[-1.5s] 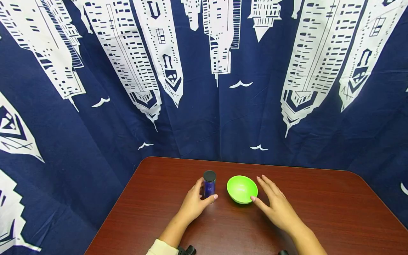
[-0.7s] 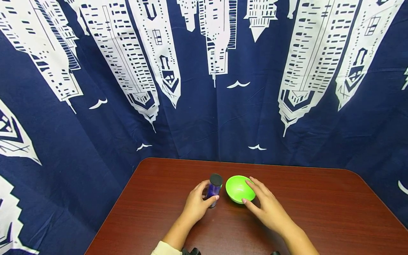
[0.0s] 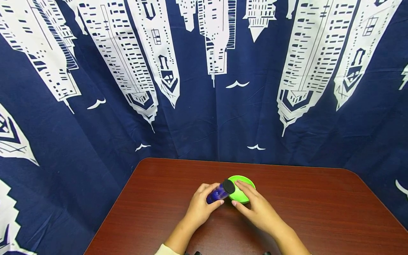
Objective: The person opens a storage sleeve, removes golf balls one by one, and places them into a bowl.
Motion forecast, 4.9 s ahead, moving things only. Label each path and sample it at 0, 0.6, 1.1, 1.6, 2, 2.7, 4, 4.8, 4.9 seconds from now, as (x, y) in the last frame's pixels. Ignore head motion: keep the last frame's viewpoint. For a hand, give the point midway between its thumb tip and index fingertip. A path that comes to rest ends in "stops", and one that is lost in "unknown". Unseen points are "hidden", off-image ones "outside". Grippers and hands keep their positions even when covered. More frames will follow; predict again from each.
clear plastic tube sleeve: (218, 193) (222, 198) (223, 201) (224, 202) (224, 202) (223, 202) (218, 196) (216, 193) (216, 193)
black round cap: (229, 186) (234, 195) (235, 200) (236, 200) (237, 200) (236, 200) (245, 191) (259, 190) (261, 190)
blue golf ball: (223, 191) (227, 197) (227, 201) (228, 201) (228, 201) (228, 200) (225, 192) (221, 189) (221, 188)
left hand: (226, 193) (229, 198) (230, 201) (230, 201) (230, 201) (230, 201) (227, 195) (223, 192) (223, 192)
right hand: (238, 191) (236, 194) (236, 200) (237, 201) (238, 201) (237, 200) (246, 192) (260, 188) (262, 187)

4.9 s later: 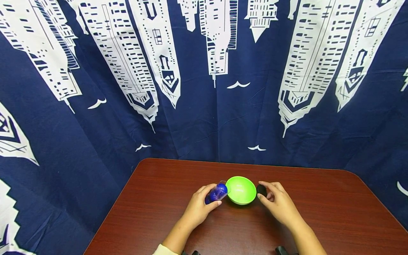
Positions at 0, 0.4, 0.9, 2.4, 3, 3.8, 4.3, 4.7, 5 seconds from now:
black round cap: (261, 191) (265, 195) (266, 204) (266, 206) hidden hidden hidden hidden hidden
blue golf ball: (221, 189) (220, 188) (220, 188) (221, 189) (224, 190) (229, 193) stops
right hand: (262, 188) (267, 194) (268, 203) (265, 187) (254, 191) (243, 194) stops

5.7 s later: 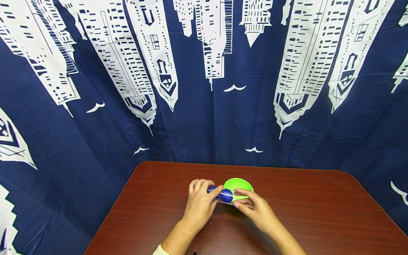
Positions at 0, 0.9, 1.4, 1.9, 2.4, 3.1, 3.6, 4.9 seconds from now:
blue golf ball: (226, 196) (233, 198) (233, 197) (234, 196) (235, 194) (239, 191) (237, 191) (234, 194)

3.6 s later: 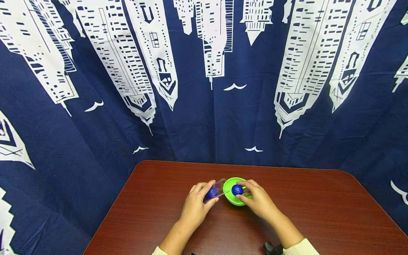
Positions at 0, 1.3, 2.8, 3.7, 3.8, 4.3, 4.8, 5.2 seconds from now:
blue golf ball: (212, 192) (213, 192) (213, 192) (213, 193) (213, 193) (213, 191) (221, 195) (226, 196)

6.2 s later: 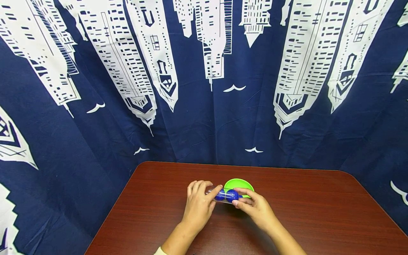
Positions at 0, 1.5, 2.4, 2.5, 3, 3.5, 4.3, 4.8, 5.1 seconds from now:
blue golf ball: (220, 195) (202, 192) stops

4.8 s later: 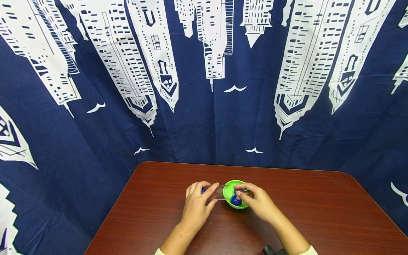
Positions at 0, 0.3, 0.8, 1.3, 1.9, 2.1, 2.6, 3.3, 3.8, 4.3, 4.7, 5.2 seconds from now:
blue golf ball: (203, 192) (203, 191) (206, 191) (210, 190) (231, 197) (231, 197) (232, 193) (239, 186) (242, 190) (243, 194) (245, 194) (245, 198)
right hand: (239, 191) (238, 189) (236, 194) (237, 195) (237, 196) (237, 195) (237, 192) (241, 185) (245, 189) (245, 193) (247, 195) (247, 198)

